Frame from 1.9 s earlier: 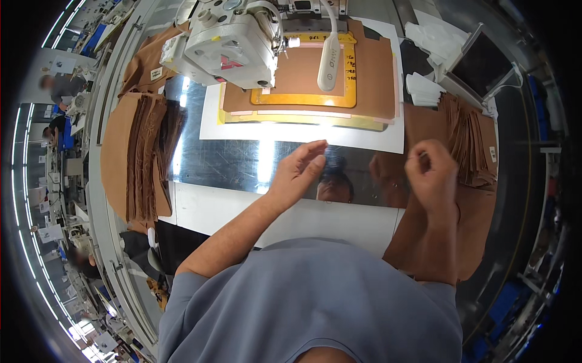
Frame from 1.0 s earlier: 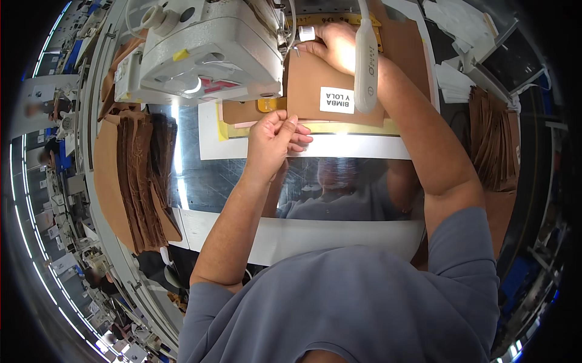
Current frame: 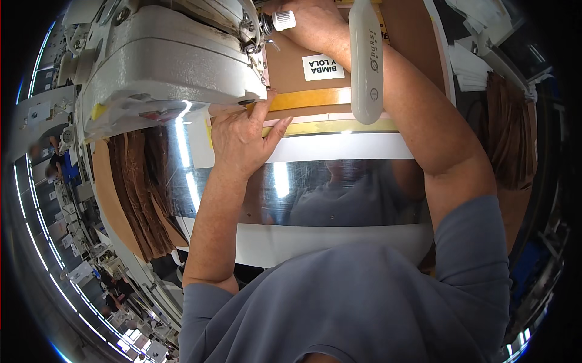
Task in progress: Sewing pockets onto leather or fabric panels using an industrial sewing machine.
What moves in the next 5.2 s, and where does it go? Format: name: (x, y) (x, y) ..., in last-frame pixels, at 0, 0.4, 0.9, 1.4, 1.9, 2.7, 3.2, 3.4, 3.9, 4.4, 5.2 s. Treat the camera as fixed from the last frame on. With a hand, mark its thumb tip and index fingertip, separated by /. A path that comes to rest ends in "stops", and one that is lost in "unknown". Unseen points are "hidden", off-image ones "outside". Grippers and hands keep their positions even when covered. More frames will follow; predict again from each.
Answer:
brown pocket piece with white label: (307, 56) (306, 54) (304, 51) (291, 60) (287, 66) (292, 67) (298, 72) (296, 76) (303, 67) (318, 47) (322, 47)
white gooseneck LED lamp: (366, 62) (366, 62) (366, 62) (366, 62) (366, 62) (366, 62) (366, 62) (366, 62) (366, 62) (366, 62) (367, 24)
left hand: (289, 118)/(272, 91) (281, 119)/(274, 91) (237, 102)/(233, 90) (219, 81)/(215, 73) (221, 86)/(218, 76) (230, 77)/(232, 64) (251, 58)/(258, 42) (242, 69)/(244, 52) (292, 131)/(278, 99) (296, 124)/(275, 86) (297, 120)/(278, 87)
right hand: (283, 19)/(280, 19) (282, 19)/(280, 19) (275, 10)/(272, 9) (272, 10)/(268, 7) (274, 13)/(270, 10) (272, 23)/(272, 12) (280, 44)/(271, 18) (277, 44)/(272, 22) (273, 52)/(278, 29) (397, 3)/(361, 5) outside

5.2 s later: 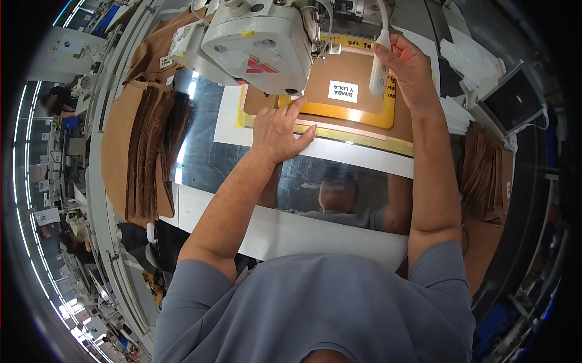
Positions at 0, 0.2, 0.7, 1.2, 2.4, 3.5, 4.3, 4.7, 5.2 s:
brown pocket piece with white label: (344, 78) (343, 76) (352, 79) (356, 79) (350, 82) (350, 80) (350, 81) (350, 84) (343, 96)
left hand: (309, 128)/(302, 99) (309, 126)/(302, 97) (319, 127)/(305, 98) (323, 126)/(308, 98) (320, 133)/(305, 101) (321, 128)/(309, 100) (320, 127)/(307, 99) (321, 135)/(309, 109) (320, 150)/(307, 116)
right hand: (378, 47)/(371, 41) (378, 40)/(373, 35) (332, 79)/(329, 66) (324, 81)/(317, 66) (309, 84)/(318, 63) (309, 87)/(319, 58) (311, 76)/(318, 61) (312, 81)/(315, 61) (311, 88)/(311, 68)

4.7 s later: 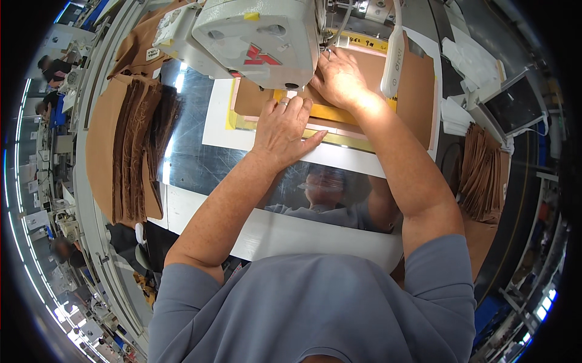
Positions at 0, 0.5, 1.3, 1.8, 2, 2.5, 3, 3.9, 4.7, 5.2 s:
brown pocket piece with white label: (350, 80) (343, 92) (338, 110) (337, 122) (336, 126) (337, 131) (330, 132) stops
left hand: (318, 133)/(306, 105) (317, 149)/(304, 113) (312, 169)/(301, 133) (308, 181)/(299, 148) (307, 186)/(299, 153) (306, 181)/(300, 154) (297, 130)/(306, 108) (318, 133)/(310, 101) (318, 130)/(313, 105) (368, 146)/(374, 119)
right hand: (309, 76)/(313, 54) (309, 83)/(309, 62) (309, 103)/(308, 82) (305, 116)/(304, 93) (305, 122)/(305, 95) (306, 127)/(306, 100) (323, 129)/(318, 110) (377, 105)/(383, 105) stops

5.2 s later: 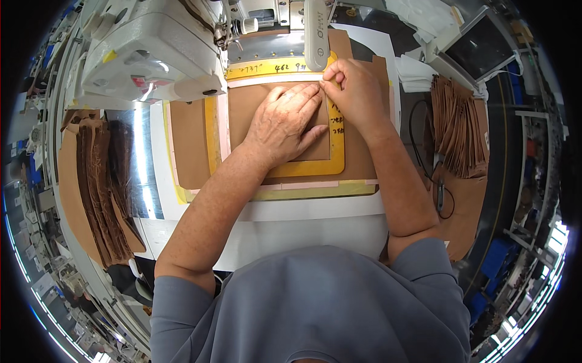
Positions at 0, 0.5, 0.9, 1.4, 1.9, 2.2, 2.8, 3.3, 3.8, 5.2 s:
brown pocket piece with white label: (278, 123) (279, 122) (279, 123) (280, 123) (279, 123) (278, 123) (278, 122) (268, 123) (253, 124) (218, 127)
left hand: (322, 127)/(321, 97) (320, 130)/(317, 95) (324, 132)/(324, 92) (309, 133)/(308, 96) (291, 130)/(285, 93) (290, 130)/(281, 92) (262, 127)/(245, 95) (253, 128)/(237, 97) (242, 127)/(224, 94) (218, 127)/(203, 97)
right hand: (323, 84)/(327, 80) (326, 84)/(330, 77) (336, 89)/(337, 83) (315, 111)/(308, 92) (295, 120)/(294, 91) (293, 118)/(293, 88) (282, 118)/(279, 89) (277, 117)/(273, 89) (268, 118)/(266, 89) (254, 125)/(258, 97)

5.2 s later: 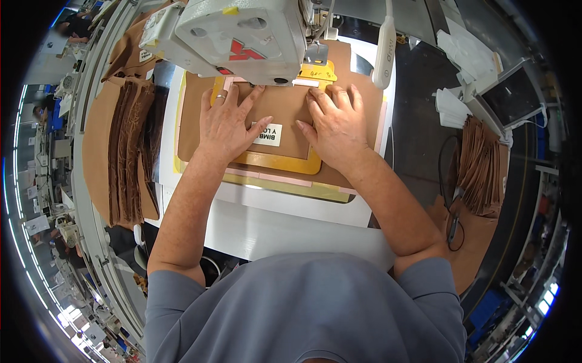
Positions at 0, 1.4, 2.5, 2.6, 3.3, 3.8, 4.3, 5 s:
brown pocket piece with white label: (268, 118) (248, 117) stops
left hand: (267, 118)/(260, 86) (284, 122)/(289, 96) (288, 120)/(291, 109) (288, 118)/(292, 107) (289, 118)/(294, 98) (284, 130)/(286, 117) (285, 128)/(292, 107) (284, 126)/(293, 100)
right hand: (302, 124)/(312, 99) (292, 164)/(288, 143) (344, 94)/(374, 79) (344, 96)/(374, 82) (342, 98)/(366, 101) (343, 99)/(362, 99) (343, 98)/(362, 100) (348, 95)/(365, 102)

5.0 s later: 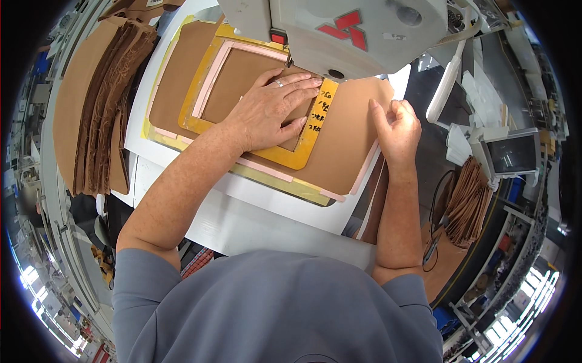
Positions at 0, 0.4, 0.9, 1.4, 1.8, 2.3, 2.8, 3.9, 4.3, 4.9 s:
brown pocket piece with white label: (260, 97) (260, 97) (260, 97) (260, 97) (260, 98) (258, 97) (259, 97) (265, 80) (268, 70) (270, 61)
left hand: (298, 117)/(316, 91) (300, 118)/(313, 93) (298, 117)/(317, 94) (299, 118)/(315, 96) (301, 111)/(314, 93) (299, 110)/(313, 93) (294, 112)/(312, 92) (302, 96)/(312, 88) (298, 96)/(313, 87) (299, 105)/(312, 90)
right hand: (372, 104)/(386, 117) (371, 104)/(386, 116) (373, 105)/(386, 114) (376, 105)/(391, 106) (303, 154)/(300, 145) (293, 157)/(295, 148) (289, 164)/(293, 150) (296, 143)/(299, 131) (302, 134)/(305, 120) (313, 121)/(320, 102)

